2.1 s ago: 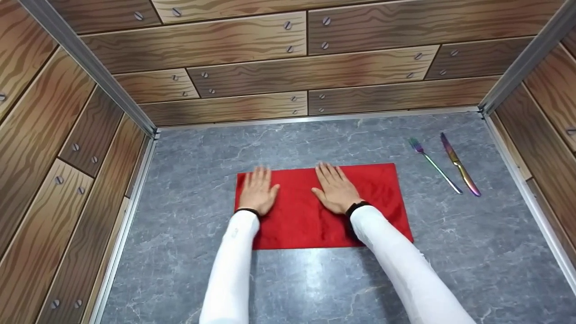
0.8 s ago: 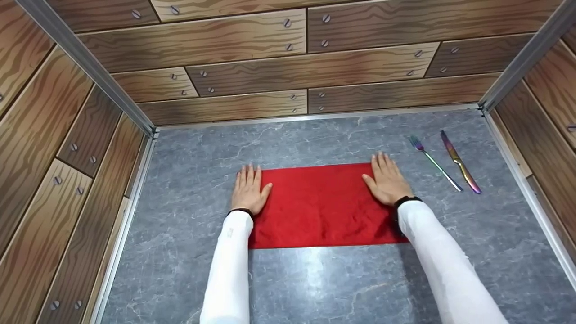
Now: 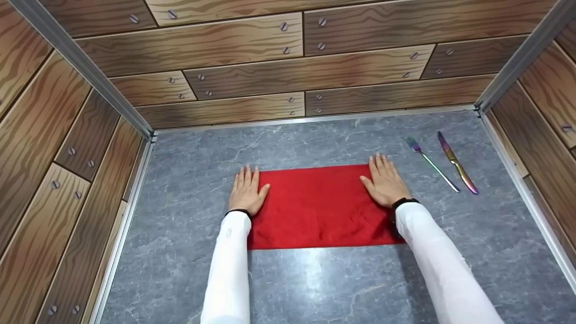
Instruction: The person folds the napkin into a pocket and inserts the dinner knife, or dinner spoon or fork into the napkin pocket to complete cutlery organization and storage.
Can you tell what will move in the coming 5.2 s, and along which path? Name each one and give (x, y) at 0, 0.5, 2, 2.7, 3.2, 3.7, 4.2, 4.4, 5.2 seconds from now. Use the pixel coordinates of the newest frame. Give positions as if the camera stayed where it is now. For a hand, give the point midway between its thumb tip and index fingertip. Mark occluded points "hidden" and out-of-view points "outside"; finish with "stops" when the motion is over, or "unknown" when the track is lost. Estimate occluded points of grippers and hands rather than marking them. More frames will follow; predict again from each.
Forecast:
right hand: (372, 172) (373, 172) (377, 212) (378, 208) (399, 170) (393, 167) stops

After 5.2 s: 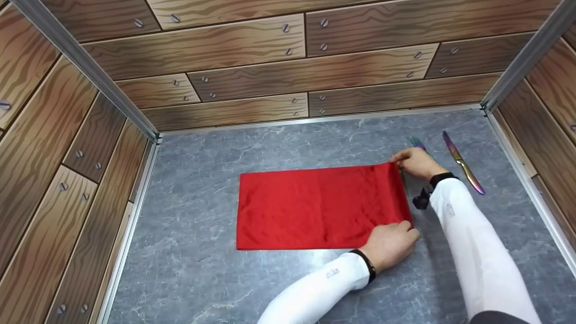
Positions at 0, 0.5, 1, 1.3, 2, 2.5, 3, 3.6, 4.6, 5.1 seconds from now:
red cloth napkin: (321, 207) (327, 208) (367, 207) (389, 206) (365, 206) (348, 209) (341, 211) (338, 213) stops
left hand: (415, 240) (419, 232) (449, 230) (450, 226) (369, 229) (334, 238) (316, 245) (306, 247) (299, 237) (311, 215)
right hand: (399, 167) (404, 163) (432, 145) (435, 138) (365, 151) (327, 164) (314, 174) stops

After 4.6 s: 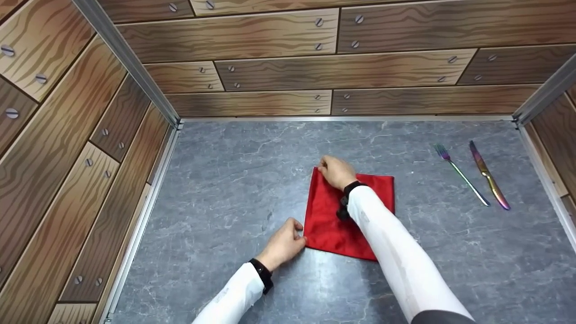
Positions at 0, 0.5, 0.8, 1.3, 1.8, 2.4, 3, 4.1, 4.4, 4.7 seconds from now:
left hand: (312, 235) (326, 213) (327, 213) (326, 214) (323, 211) (333, 185) (330, 184) (335, 191) (339, 214) (339, 215)
right hand: (328, 173) (328, 174) (328, 173) (367, 170) (381, 163) (363, 185) (365, 186) (366, 186) (367, 185) (361, 195)

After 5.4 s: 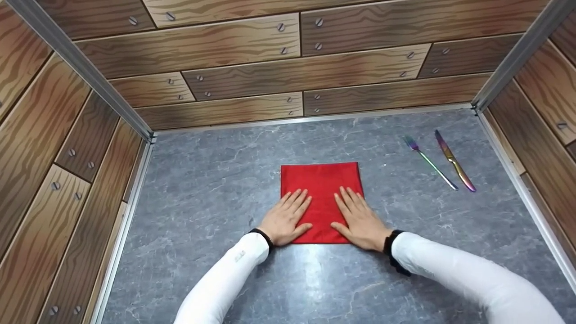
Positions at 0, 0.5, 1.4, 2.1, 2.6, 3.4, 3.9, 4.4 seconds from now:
left hand: (320, 214) (320, 214) (313, 200) (301, 186) (299, 184) (274, 206) (284, 240) (299, 250)

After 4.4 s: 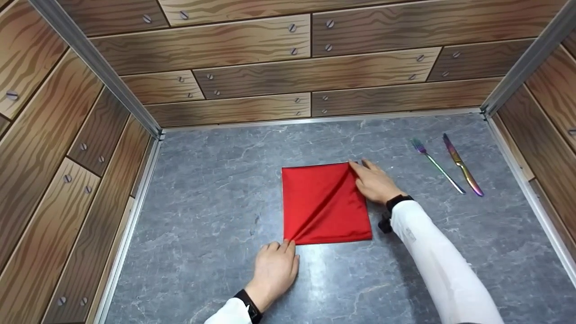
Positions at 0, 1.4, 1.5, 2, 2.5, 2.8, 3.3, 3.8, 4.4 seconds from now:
left hand: (304, 249) (319, 232) (329, 233) (362, 241) (363, 239) (361, 227) (327, 189) (309, 182) (301, 183)
right hand: (360, 175) (373, 193) (376, 197) (387, 217) (390, 223) (387, 224) (363, 243) stops

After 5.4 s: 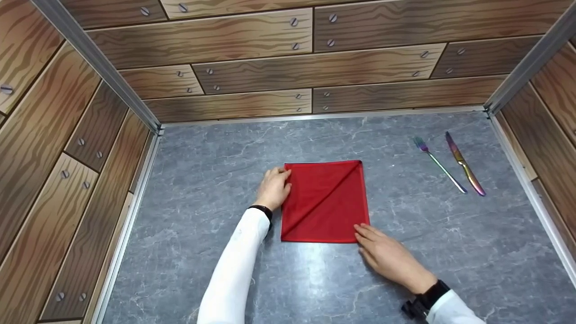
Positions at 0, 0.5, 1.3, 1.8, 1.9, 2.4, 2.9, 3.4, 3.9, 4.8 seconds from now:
left hand: (299, 181) (299, 182) (299, 181) (299, 181) (299, 181) (302, 179) (332, 208) (330, 214) stops
right hand: (363, 243) (360, 237) (345, 176) (347, 179) (347, 179) (351, 179) (351, 180) (351, 180) (339, 192) unknown

